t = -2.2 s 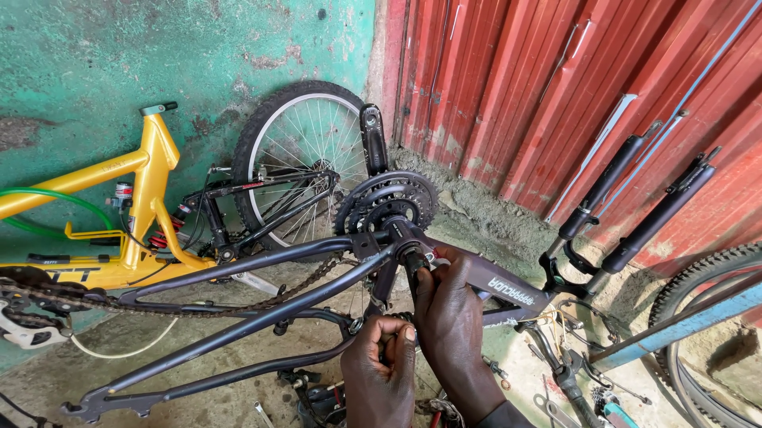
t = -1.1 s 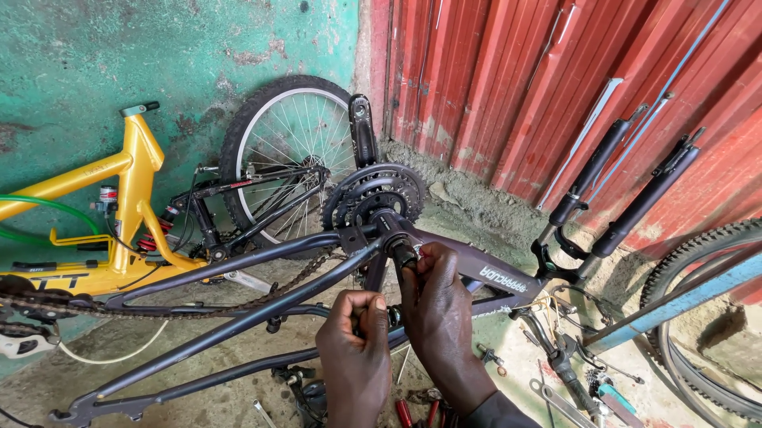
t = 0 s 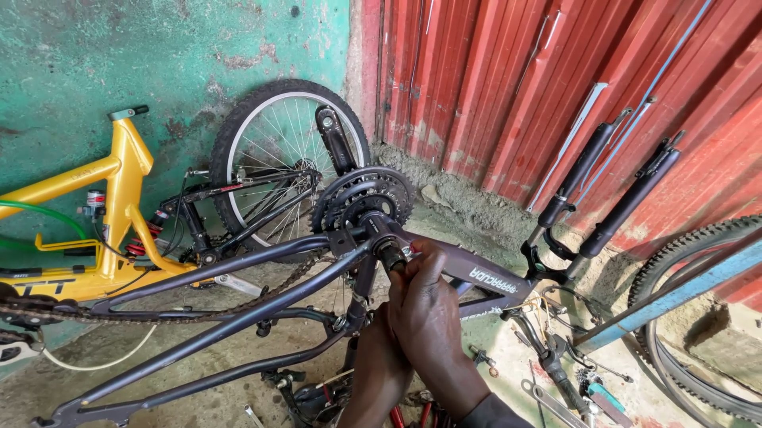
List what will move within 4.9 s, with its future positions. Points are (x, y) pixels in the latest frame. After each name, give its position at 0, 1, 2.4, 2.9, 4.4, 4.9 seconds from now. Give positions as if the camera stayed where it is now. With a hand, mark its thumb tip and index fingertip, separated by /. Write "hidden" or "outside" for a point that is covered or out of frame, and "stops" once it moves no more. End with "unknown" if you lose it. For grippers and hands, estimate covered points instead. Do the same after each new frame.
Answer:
black left crank arm: (395, 266) hidden hidden hidden (398, 282) (398, 282)
dirty brown rag: hidden hidden hidden hidden outside (412, 398)
left hand: (405, 319)/(413, 321) (519, 372)/(511, 351) outside outside/(618, 427) (405, 357)/(400, 359) (406, 369)/(400, 371)
right hand: (397, 276)/(414, 253) outside outside outside (421, 412)/(424, 420) (457, 414)/(457, 427)

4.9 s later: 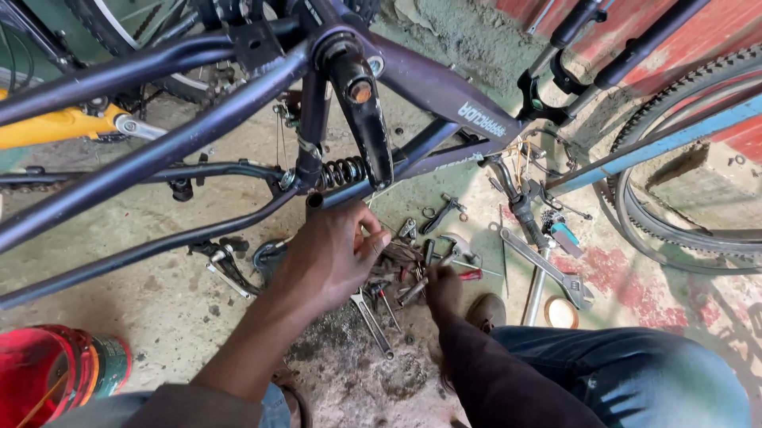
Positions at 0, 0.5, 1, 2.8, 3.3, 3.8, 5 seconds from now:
T-shaped socket wrench: (442, 213) (442, 213) (442, 213) (455, 208) (449, 209) (443, 207) (370, 234)
dirty brown rag: (399, 262) (399, 262) (399, 262) (399, 262) (399, 262) (399, 262) (373, 246)
left hand: (380, 241)/(373, 243) (387, 256)/(373, 258) (368, 230)/(341, 275) unknown
right hand: (430, 265)/(429, 275) (420, 291)/(421, 287) (409, 273)/(391, 282) (436, 230)/(451, 224) (426, 218)/(445, 220) (447, 225)/(433, 230) (385, 248)/(385, 243)

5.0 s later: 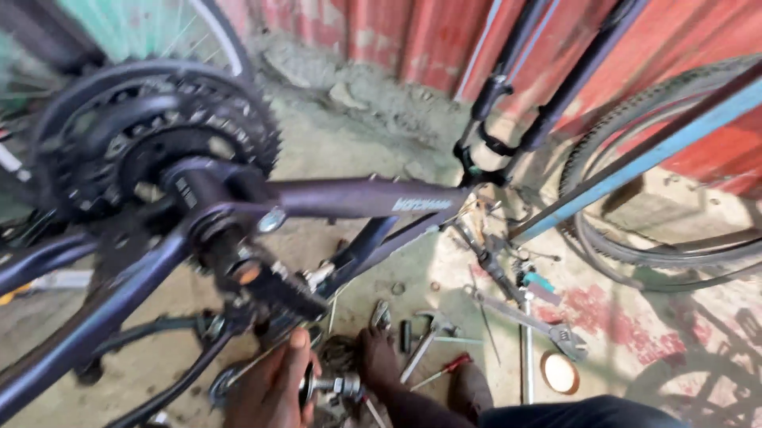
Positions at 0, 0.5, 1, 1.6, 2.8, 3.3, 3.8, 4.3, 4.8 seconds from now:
black left crank arm: (280, 289) (280, 289) (280, 289) (280, 289) (280, 289) (276, 285) (275, 272) (278, 268) (272, 273)
black chainring crankset: (155, 143) (155, 143) (155, 143) (155, 143) (155, 143) (172, 153) (179, 150) stops
T-shaped socket wrench: (324, 385) outside outside outside outside outside outside outside outside
dirty brown rag: (345, 357) (541, 320) outside hidden hidden hidden hidden hidden hidden
left hand: (299, 325)/(315, 385) (301, 331)/(314, 372) (293, 356)/(313, 392) (285, 352)/(298, 360) (284, 383)/outside (247, 295)/(314, 308) (238, 287)/(307, 289) (251, 292)/(311, 281) (253, 278)/(283, 290)
right hand: (361, 350)/(360, 344) (562, 334)/(563, 344) outside (342, 346)/(332, 387) (347, 354)/(325, 355) (267, 379)/(288, 403) (264, 372)/(291, 401) (284, 367)/(306, 349) (284, 356)/(293, 379)

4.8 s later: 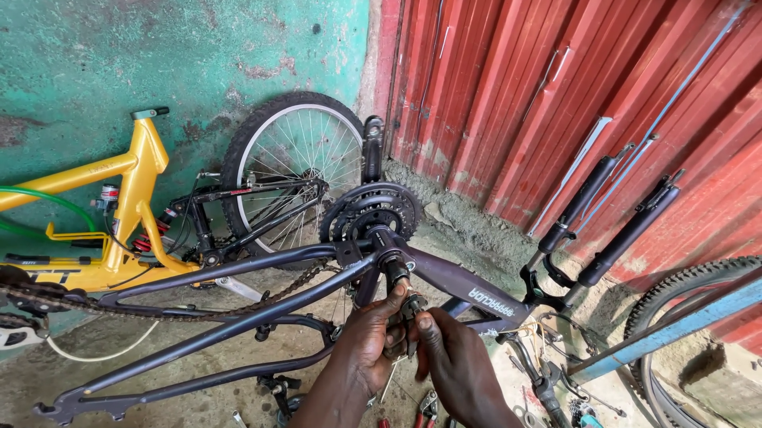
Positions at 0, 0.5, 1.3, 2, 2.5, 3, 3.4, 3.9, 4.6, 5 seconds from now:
black left crank arm: (398, 295) (392, 295) (380, 296) (371, 298) (347, 311) (330, 307) (328, 309) (318, 303) (322, 305) (326, 305)
left hand: (405, 282)/(412, 298) (403, 285)/(396, 309) (425, 326)/(368, 282) (429, 330)/(370, 293) (431, 332)/(365, 294) (428, 338)/(368, 288) (427, 339)/(366, 283) (432, 339)/(367, 286) (429, 340)/(368, 282) (430, 338)/(372, 281)
right hand: (421, 314)/(410, 342) (413, 316)/(403, 303) (407, 319)/(399, 329) (398, 316)/(385, 331) (414, 310)/(399, 322) (403, 318)/(390, 318) (389, 323)/(378, 331) (415, 302)/(420, 300) (414, 297)/(419, 298) (405, 311)/(389, 302)

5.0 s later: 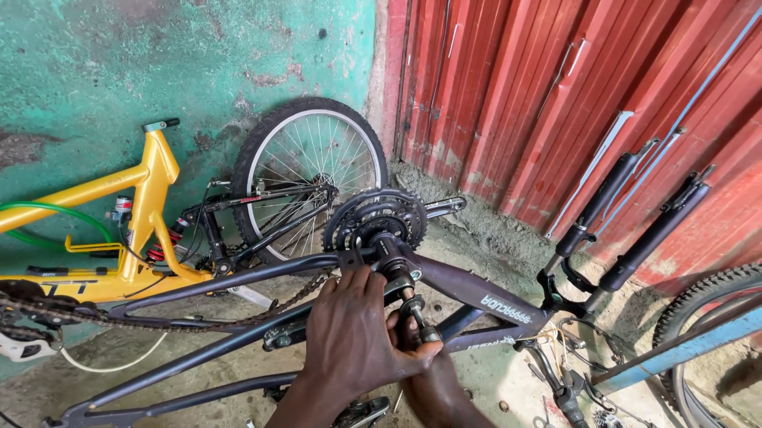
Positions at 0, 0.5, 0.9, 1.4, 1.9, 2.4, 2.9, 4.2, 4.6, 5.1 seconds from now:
black left crank arm: (333, 315) (333, 315) (327, 311) (334, 307) (334, 308) (339, 306) (341, 313) (353, 312) (351, 315) (333, 322)
T-shaped socket wrench: (416, 313) (422, 318) (425, 318) (422, 311) (427, 311) (423, 305) (417, 311) (427, 311) (412, 311) (383, 297)
left hand: (442, 350)/(380, 290) (446, 351)/(380, 288) (446, 353)/(383, 296) (451, 353)/(385, 281) (451, 348)/(383, 280) (401, 303)/(379, 278) (332, 295)/(363, 296) (326, 299)/(302, 335) (321, 300)/(303, 333) (317, 300)/(294, 333)
right hand: (416, 320)/(400, 310) (425, 327)/(400, 330) (433, 317)/(440, 323) (426, 299)/(438, 304) (443, 309)/(446, 310) (386, 360)/(379, 346) (391, 300)/(364, 305) (470, 283)/(469, 286) (338, 347)/(316, 362) (340, 328)/(327, 275)

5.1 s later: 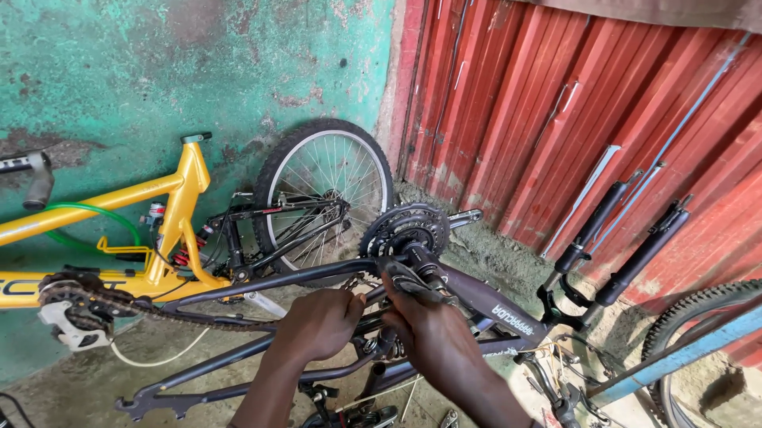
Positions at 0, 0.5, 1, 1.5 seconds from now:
black left crank arm: (375, 319) (376, 320) (389, 316) (392, 318)
T-shaped socket wrench: (429, 294) (419, 282) (458, 307) (455, 315)
right hand: (389, 321)/(380, 274) (459, 312)/(421, 313) (456, 301)/(451, 285) (462, 299)/(428, 321)

